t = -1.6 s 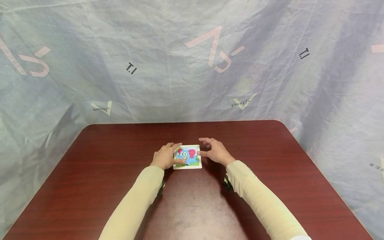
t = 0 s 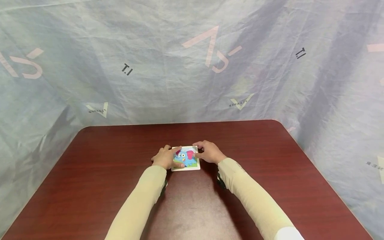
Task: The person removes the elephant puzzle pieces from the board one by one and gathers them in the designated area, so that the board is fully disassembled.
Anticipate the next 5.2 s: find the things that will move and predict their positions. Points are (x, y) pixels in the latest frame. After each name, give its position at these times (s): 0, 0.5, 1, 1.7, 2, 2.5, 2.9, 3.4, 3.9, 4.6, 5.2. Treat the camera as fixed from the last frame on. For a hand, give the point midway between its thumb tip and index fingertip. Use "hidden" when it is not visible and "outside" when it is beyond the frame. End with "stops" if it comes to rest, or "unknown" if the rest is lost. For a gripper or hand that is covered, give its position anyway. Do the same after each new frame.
pink and white corner puzzle piece: (193, 151) (193, 151) (193, 151) (193, 151) (193, 151) (193, 151) (193, 151) (195, 149) (203, 148) (206, 148) (206, 150)
right hand: (196, 151) (195, 151) (194, 152) (194, 152) (195, 152) (196, 151) (196, 151) (199, 149) (207, 148) (211, 149) (210, 150)

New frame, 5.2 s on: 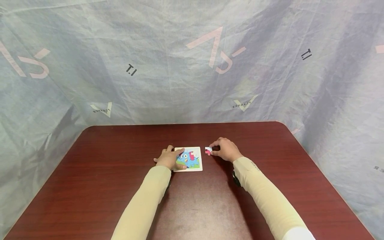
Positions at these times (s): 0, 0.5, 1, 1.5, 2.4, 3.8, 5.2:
right hand: (213, 151) (213, 149) (212, 149) (206, 153) (199, 157) stops

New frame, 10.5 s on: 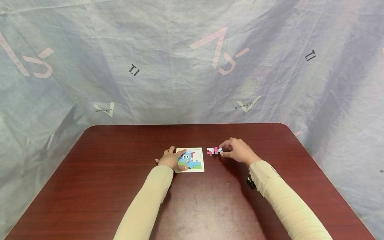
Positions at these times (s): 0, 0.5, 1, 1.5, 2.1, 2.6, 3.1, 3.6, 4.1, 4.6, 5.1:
right hand: (223, 152) (227, 152) (227, 152) (226, 151) (223, 154) (219, 157) (211, 160) (204, 162) (200, 164) stops

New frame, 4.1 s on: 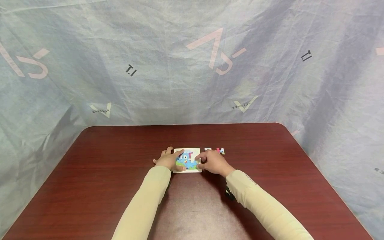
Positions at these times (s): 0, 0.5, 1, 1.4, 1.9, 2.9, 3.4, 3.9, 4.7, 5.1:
blue and green corner puzzle piece: (195, 166) (195, 165) (195, 164) (194, 163) (195, 162) (198, 157) (207, 154) (219, 154) (230, 151) (231, 151)
right hand: (198, 164) (198, 164) (198, 164) (198, 165) (198, 164) (202, 159) (210, 157) (222, 155) (234, 152) (235, 153)

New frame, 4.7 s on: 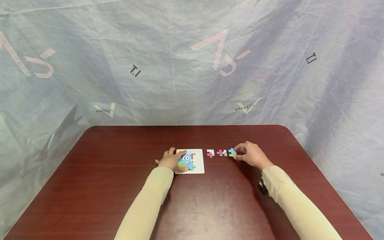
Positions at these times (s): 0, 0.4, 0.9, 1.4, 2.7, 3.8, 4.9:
right hand: (237, 154) (237, 154) (237, 154) (237, 154) (236, 151) (216, 152) (198, 154)

